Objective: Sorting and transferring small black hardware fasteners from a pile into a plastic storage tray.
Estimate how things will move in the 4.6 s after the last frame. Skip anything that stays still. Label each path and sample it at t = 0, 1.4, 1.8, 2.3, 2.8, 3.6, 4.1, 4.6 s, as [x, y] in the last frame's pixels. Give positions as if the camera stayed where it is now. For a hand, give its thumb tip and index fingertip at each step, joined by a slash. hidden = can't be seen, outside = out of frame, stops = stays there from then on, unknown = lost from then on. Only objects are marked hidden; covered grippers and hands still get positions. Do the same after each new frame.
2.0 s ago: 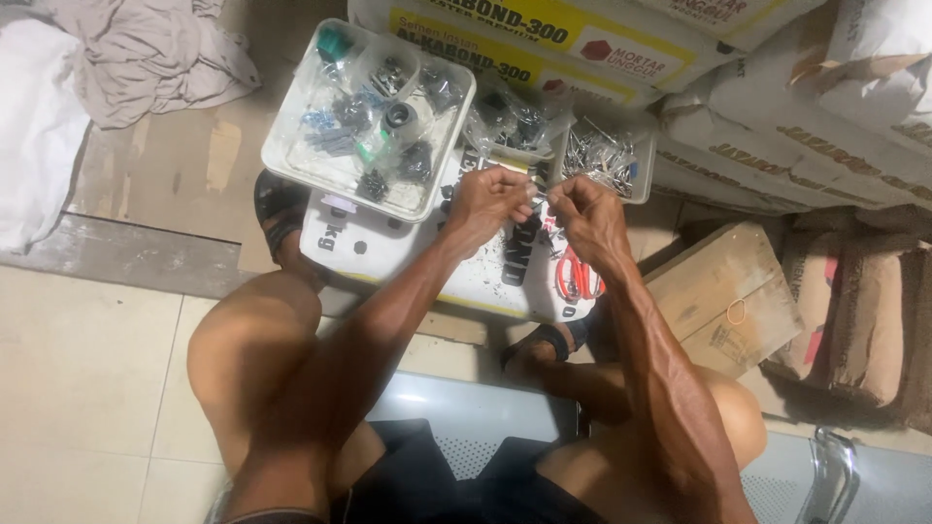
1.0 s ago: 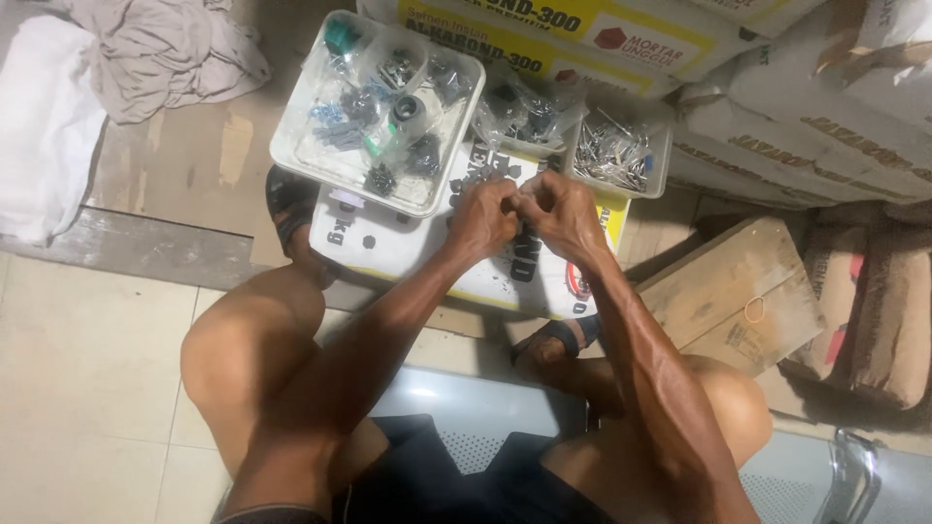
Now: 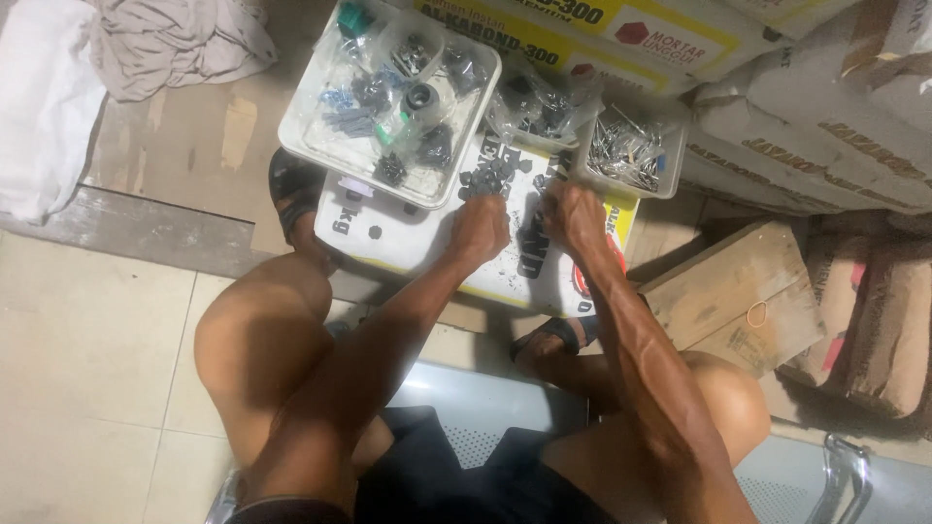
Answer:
small silver fastener: hidden [534, 185] [523, 194] [515, 202] hidden hidden hidden hidden
left hand: [502, 215]/[500, 229] [538, 193]/[530, 189] [521, 213]/[521, 211] [498, 217]/[495, 218] [491, 206]/[493, 216] [531, 218]/[538, 218] [533, 210]/[535, 217] [523, 213]/[525, 205]
right hand: [548, 219]/[549, 210] [540, 197]/[539, 200] [520, 206]/[522, 202] [527, 208]/[527, 203] [538, 231]/[541, 222] [559, 198]/[556, 190] [539, 197]/[545, 194] [552, 205]/[553, 201]

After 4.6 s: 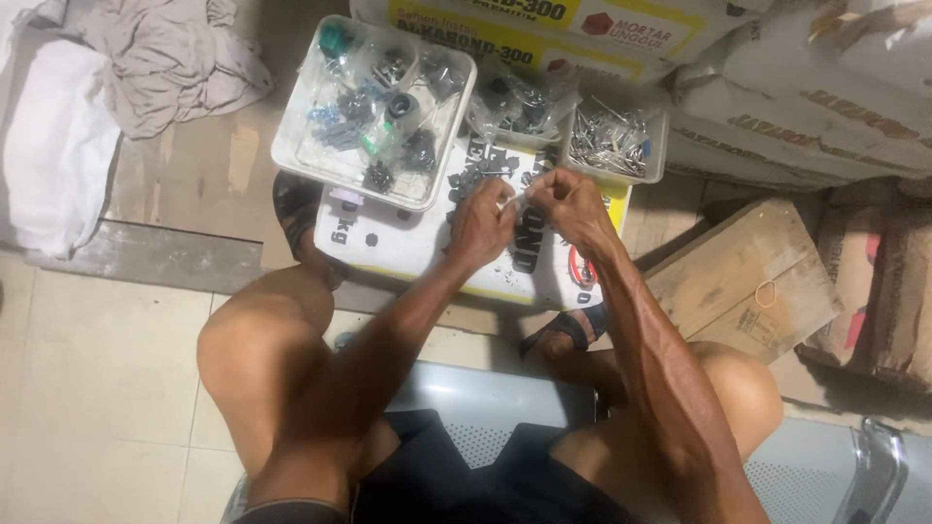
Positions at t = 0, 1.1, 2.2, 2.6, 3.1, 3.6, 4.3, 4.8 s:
small silver fastener: hidden hidden hidden [541, 190] [556, 172] [547, 159] [540, 176] [518, 190]
left hand: [510, 207]/[511, 199] [501, 207]/[505, 209] [502, 204]/[503, 210] [516, 216]/[511, 207] [539, 188]/[547, 173] [527, 175]/[524, 186] [516, 176]/[514, 186] [492, 188]/[489, 201]
right hand: [535, 195]/[536, 191] [527, 183]/[525, 183] [547, 197]/[547, 199] [548, 212]/[545, 200] [574, 177]/[571, 175] [559, 160]/[560, 147] [548, 173]/[547, 167] [523, 200]/[527, 195]

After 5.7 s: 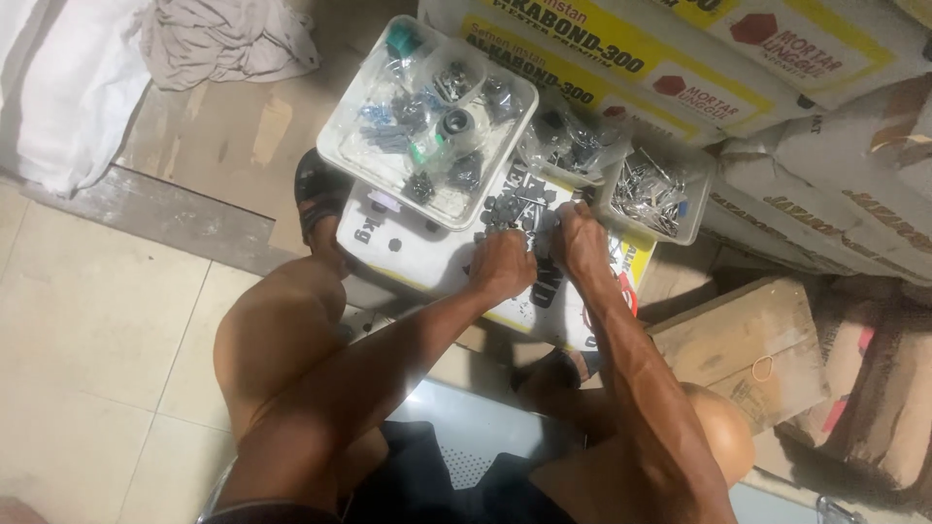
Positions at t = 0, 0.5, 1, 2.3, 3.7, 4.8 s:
small silver fastener: hidden [565, 212] [552, 236] hidden hidden hidden
left hand: [527, 258]/[522, 263] [548, 229]/[553, 234] [537, 240]/[536, 247] [528, 242]/[528, 245] [554, 229]/[558, 234] [575, 210]/[568, 205]
right hand: [554, 232]/[552, 227] [569, 217]/[571, 199] [551, 239]/[556, 227] [581, 233]/[587, 235] [576, 247]/[576, 244] [578, 231]/[582, 216]

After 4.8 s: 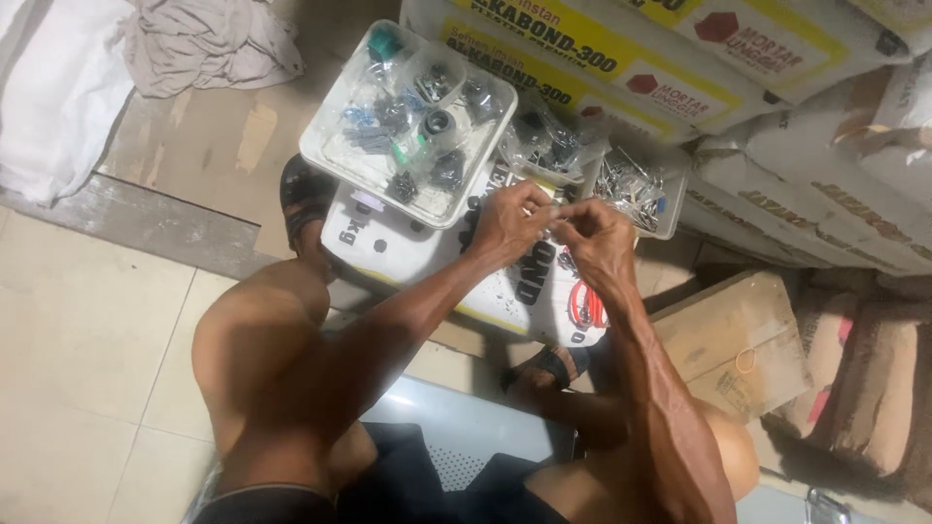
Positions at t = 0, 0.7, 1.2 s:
left hand: [553, 207]/[547, 203] [511, 229]/[515, 235] [498, 231]/[506, 235]
right hand: [557, 227]/[560, 213] [570, 237]/[569, 234] [564, 233]/[547, 226]

